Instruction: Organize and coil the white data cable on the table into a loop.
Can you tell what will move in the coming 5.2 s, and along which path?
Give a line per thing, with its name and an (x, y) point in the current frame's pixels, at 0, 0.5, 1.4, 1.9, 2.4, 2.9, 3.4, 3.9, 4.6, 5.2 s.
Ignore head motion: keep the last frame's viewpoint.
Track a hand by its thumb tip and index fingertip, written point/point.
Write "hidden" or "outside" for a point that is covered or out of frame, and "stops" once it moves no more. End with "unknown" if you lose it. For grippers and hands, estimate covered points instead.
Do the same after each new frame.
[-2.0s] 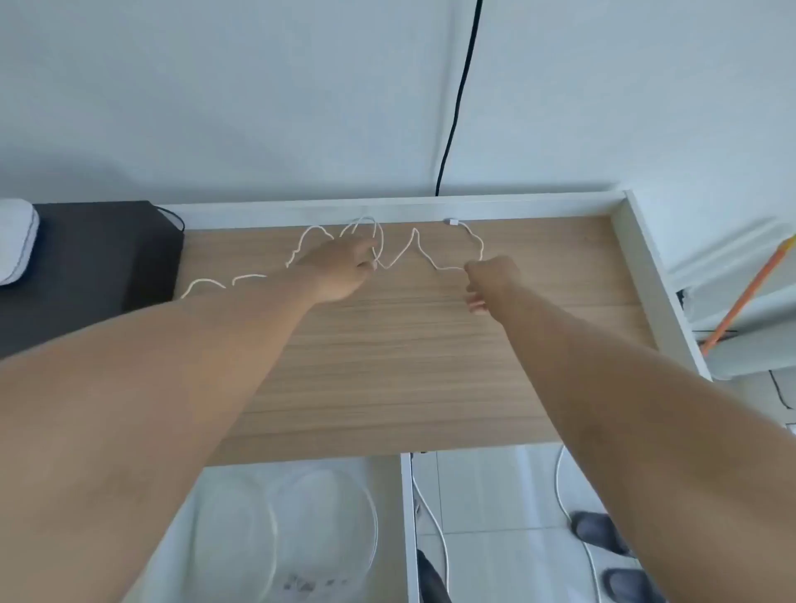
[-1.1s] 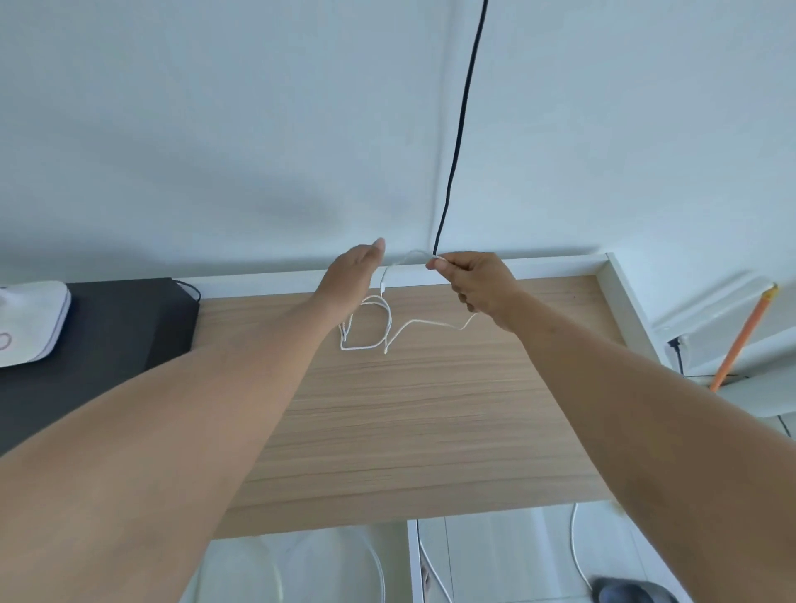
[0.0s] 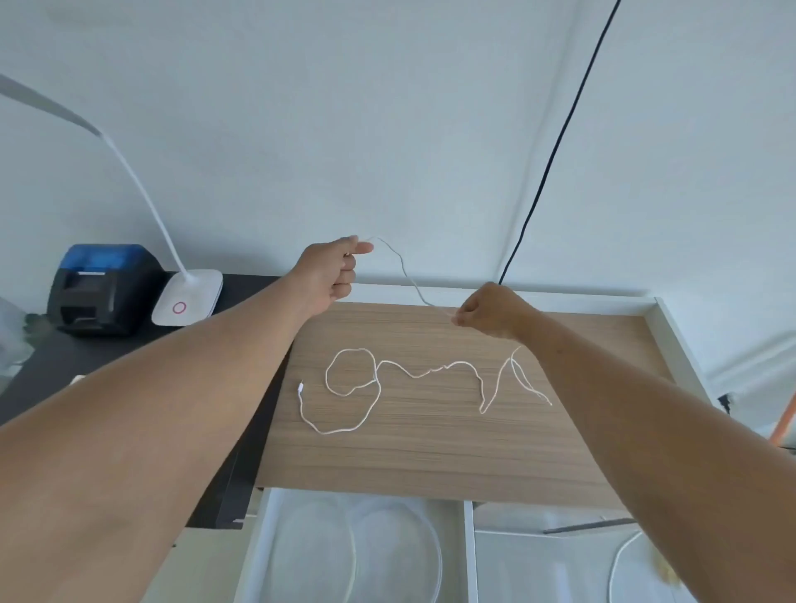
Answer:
white data cable: (442, 368) (433, 358) (422, 363) (434, 357) (430, 356) (436, 349) (393, 268) (395, 257) (383, 287) (373, 225)
left hand: (354, 241)/(368, 252) (312, 232)/(328, 240) (363, 250)/(376, 265) (337, 237)/(316, 253) (315, 211)/(335, 225) (357, 239)/(371, 254) (370, 237)/(358, 263) (282, 197)/(288, 207) (363, 249)/(378, 270) (290, 195)/(276, 206)
right hand: (455, 320)/(469, 333) (450, 292)/(447, 295) (395, 265)/(393, 271) (463, 293)/(473, 302) (443, 300)/(449, 308) (408, 292)/(412, 296) (413, 264)/(422, 263) (458, 285)/(461, 295) (399, 245)/(403, 253) (445, 287)/(450, 296)

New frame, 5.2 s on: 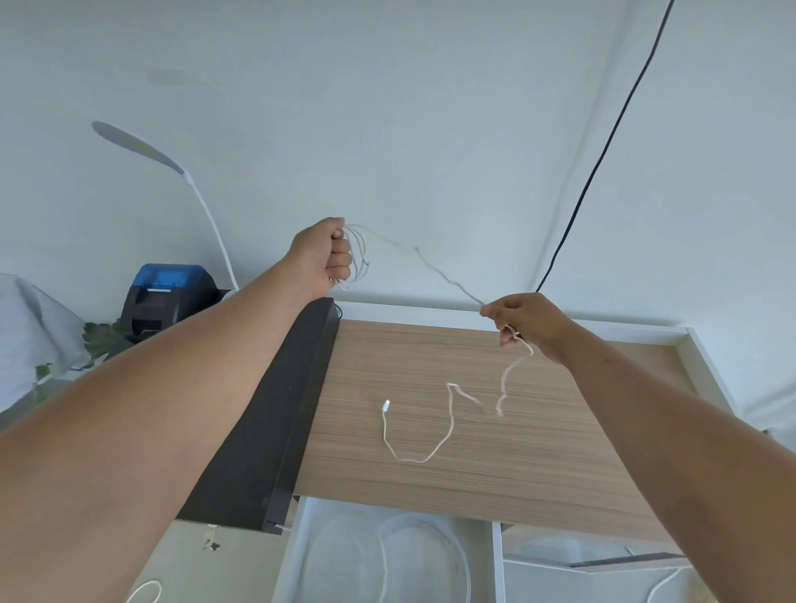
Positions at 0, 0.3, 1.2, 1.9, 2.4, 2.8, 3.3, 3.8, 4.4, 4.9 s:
white data cable: (417, 255) (390, 254) (396, 313) (343, 256) (371, 283) (391, 310) (351, 265) (341, 263) (345, 269) (370, 300)
left hand: (343, 228)/(332, 238) (310, 228)/(311, 237) (390, 279)/(400, 295) (320, 214)/(318, 236) (364, 232)/(367, 251) (393, 279)/(394, 299) (339, 229)/(320, 249) (329, 228)/(338, 240) (340, 230)/(350, 245) (373, 268)/(378, 284)
right hand: (481, 312)/(486, 321) (476, 309)/(477, 314) (425, 277)/(427, 292) (492, 301)/(495, 314) (424, 321)/(422, 324) (430, 271)/(430, 280) (477, 307)/(483, 316) (467, 283)/(462, 287) (433, 323)/(434, 318) (405, 288)/(405, 288)

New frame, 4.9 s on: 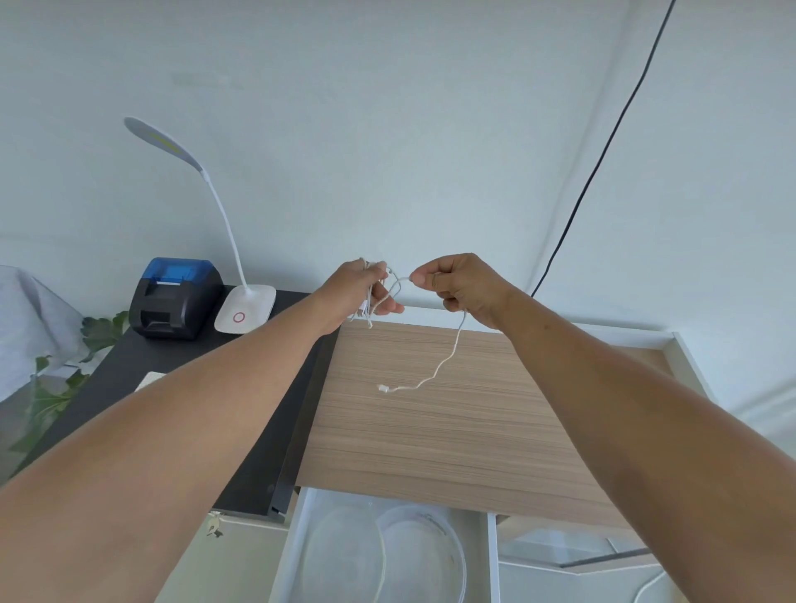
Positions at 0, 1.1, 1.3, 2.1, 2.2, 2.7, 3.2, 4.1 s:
white data cable: (379, 295) (354, 255) (364, 260) (367, 266) (367, 273) (398, 306) (424, 291) (422, 296)
left hand: (382, 265)/(387, 280) (345, 213)/(330, 242) (360, 215)/(345, 245) (356, 228)/(365, 238) (367, 235)/(373, 244) (402, 278)/(404, 296) (421, 249)/(401, 269) (399, 265)/(409, 288)
right hand: (413, 283)/(412, 283) (492, 273)/(493, 281) (461, 288)/(468, 305) (442, 312)/(443, 322) (429, 318)/(431, 326) (434, 272)/(434, 296) (445, 272)/(427, 292) (442, 274)/(425, 292)

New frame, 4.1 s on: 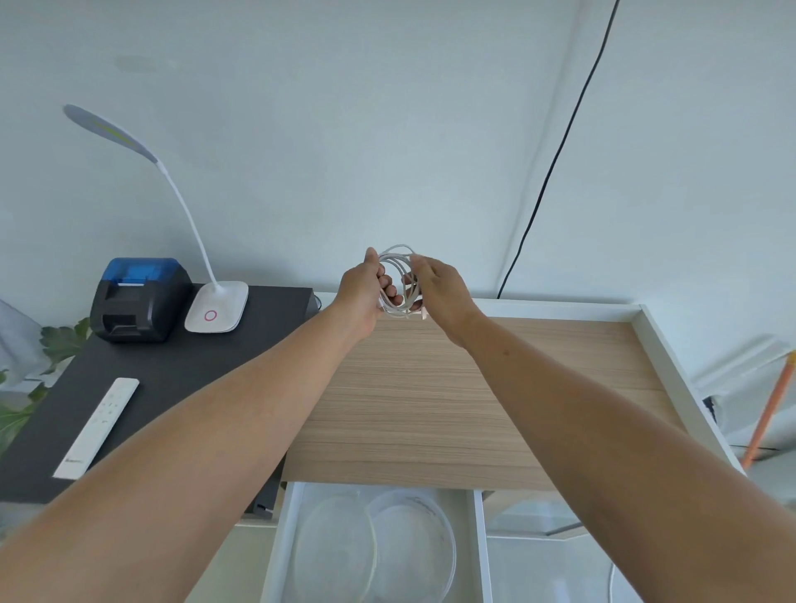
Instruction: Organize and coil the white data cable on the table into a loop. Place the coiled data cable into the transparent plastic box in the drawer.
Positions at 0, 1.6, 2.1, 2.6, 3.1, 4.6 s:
white data cable: (397, 281) (410, 544) (402, 549) (397, 560) stops
round translucent plastic lid: (335, 551) (335, 551) (335, 551) (335, 551) (335, 543) (396, 554)
left hand: (372, 252)/(383, 274) (398, 576)/(401, 574) (398, 592)/(399, 586) (376, 598)/(382, 594) (311, 585)/(319, 587) (357, 546)/(348, 531)
right hand: (415, 258)/(400, 278) (421, 526)/(422, 538) (414, 529)/(415, 537) (403, 516)/(401, 510) (376, 531)/(375, 533) (425, 560)/(448, 554)

